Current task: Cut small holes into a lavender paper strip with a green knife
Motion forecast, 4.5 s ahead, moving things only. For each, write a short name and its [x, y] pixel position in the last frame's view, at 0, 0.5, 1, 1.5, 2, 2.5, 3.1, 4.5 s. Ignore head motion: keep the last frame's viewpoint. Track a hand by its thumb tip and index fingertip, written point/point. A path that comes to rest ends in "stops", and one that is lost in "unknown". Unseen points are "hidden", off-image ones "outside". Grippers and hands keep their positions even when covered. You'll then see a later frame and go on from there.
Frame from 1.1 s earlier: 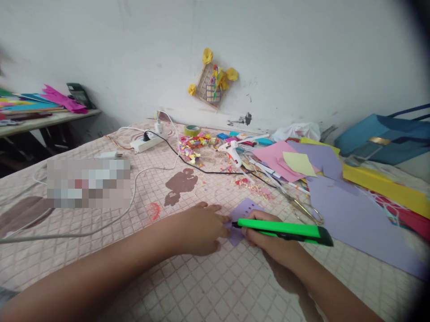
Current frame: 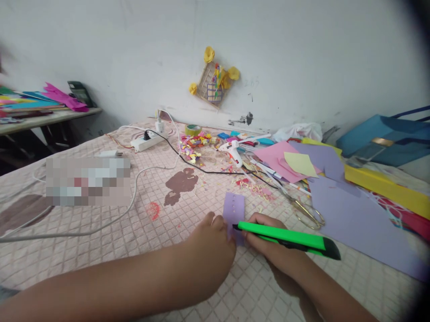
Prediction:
lavender paper strip with holes: [234, 215] [232, 215] [226, 207] [224, 211] [223, 212] [221, 214] [219, 215] [218, 219]
green utility knife: [288, 238] [289, 238] [289, 236] [290, 239] [292, 238] [293, 237] [292, 237] [295, 243]
left hand: [227, 261]/[231, 242] [249, 285]/[233, 242] [253, 271]/[236, 244] [246, 271]/[241, 237] [246, 274]/[239, 236] [250, 287]/[243, 238] [249, 289]/[244, 237] [254, 295]/[241, 238]

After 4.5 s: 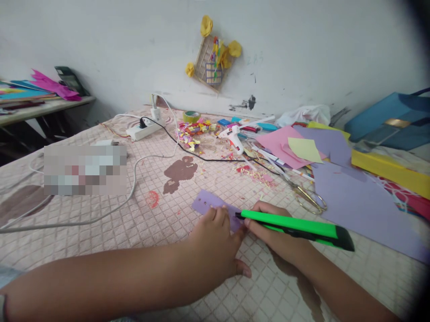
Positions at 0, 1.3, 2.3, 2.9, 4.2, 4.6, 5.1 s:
lavender paper strip with holes: [218, 206] [217, 207] [207, 202] [213, 203] [234, 220] [238, 213] [251, 216]
green utility knife: [296, 228] hidden [295, 238] [289, 242] [319, 241] [324, 241] [291, 213]
left hand: [252, 276]/[241, 224] [256, 282]/[240, 228] [254, 267]/[235, 230] [244, 255]/[233, 226] [230, 219]/[233, 207] [229, 207]/[235, 201] [248, 225]/[251, 206]

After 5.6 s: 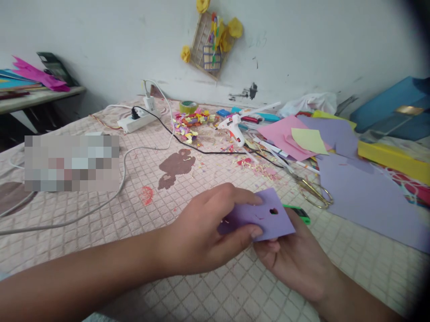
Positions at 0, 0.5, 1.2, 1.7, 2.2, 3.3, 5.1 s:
lavender paper strip with holes: [257, 216] [258, 218] [260, 218] [260, 219] [254, 237] [252, 244] [244, 232]
green utility knife: [298, 214] [298, 215] [298, 217] [297, 217] [312, 222] [355, 251] [285, 221]
left hand: [259, 233]/[261, 206] [263, 238]/[264, 206] [264, 237]/[265, 204] [266, 235]/[263, 207] [254, 223]/[255, 207] [246, 232]/[245, 233] [263, 241]/[253, 215]
right hand: [271, 204]/[267, 208] [273, 211]/[271, 221] [273, 208]/[270, 219] [269, 213]/[268, 221] [274, 217]/[266, 211] [297, 255]/[285, 230] [269, 215]/[256, 219]

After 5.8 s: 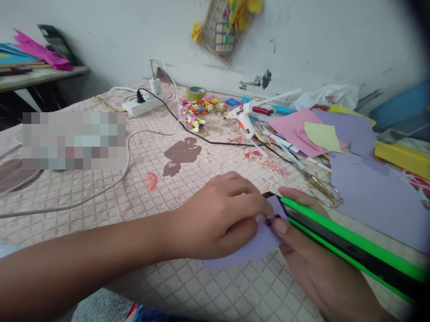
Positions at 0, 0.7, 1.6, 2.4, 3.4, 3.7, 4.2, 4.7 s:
lavender paper strip with holes: [250, 248] [263, 216] [237, 227] [233, 224] [223, 228] stops
green utility knife: [344, 245] [339, 257] [356, 250] [338, 229] [312, 216] [311, 215] stops
left hand: [259, 218]/[275, 218] [266, 232]/[267, 231] [233, 180]/[242, 174] [235, 230]/[247, 204] [219, 229]/[243, 215] stops
right hand: [275, 219]/[280, 192] [266, 226]/[277, 199] [268, 211]/[276, 190] [265, 218]/[256, 203] [250, 228]/[243, 220] stops

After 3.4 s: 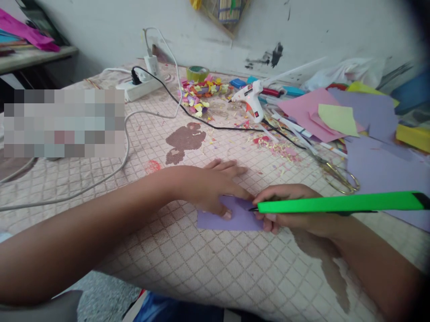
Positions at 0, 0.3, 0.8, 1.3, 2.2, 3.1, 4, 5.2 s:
lavender paper strip with holes: [232, 217] [231, 217] [231, 217] [233, 215] [232, 214] [244, 226] [243, 231] [241, 236]
green utility knife: [339, 204] [338, 203] [336, 203] [334, 203] [335, 200] [334, 210] [330, 214] [332, 220]
left hand: [228, 218]/[253, 204] [227, 218]/[255, 203] [227, 216]/[255, 204] [226, 216]/[255, 204] [226, 215]/[256, 203] [242, 232]/[251, 202] [247, 233]/[249, 198] [250, 234]/[257, 198]
right hand: [264, 218]/[254, 208] [266, 218]/[254, 208] [261, 216]/[254, 208] [262, 216]/[254, 208] [267, 216]/[255, 207] [272, 209]/[269, 203] [263, 212]/[261, 210] [262, 216]/[263, 211]

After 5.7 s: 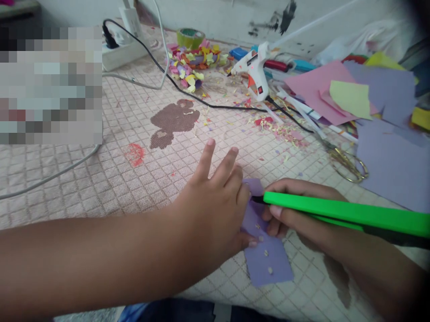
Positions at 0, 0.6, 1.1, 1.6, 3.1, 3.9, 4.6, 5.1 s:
lavender paper strip with holes: [263, 238] [263, 237] [263, 236] [266, 235] [267, 214] [260, 207] stops
green utility knife: [348, 214] [345, 218] [347, 218] [359, 227] [368, 220] [357, 224] stops
left hand: [260, 239]/[244, 188] [256, 236]/[241, 187] [257, 238]/[242, 186] [239, 227]/[240, 208] [253, 263]/[253, 220] [255, 263]/[253, 217] [253, 257]/[252, 219] [255, 259]/[251, 218]
right hand: [261, 204]/[263, 207] [263, 203]/[263, 206] [268, 206]/[267, 206] [271, 215]/[269, 213] [278, 210]/[275, 209] [271, 211]/[265, 208] [273, 210]/[268, 209] [270, 211]/[264, 208]

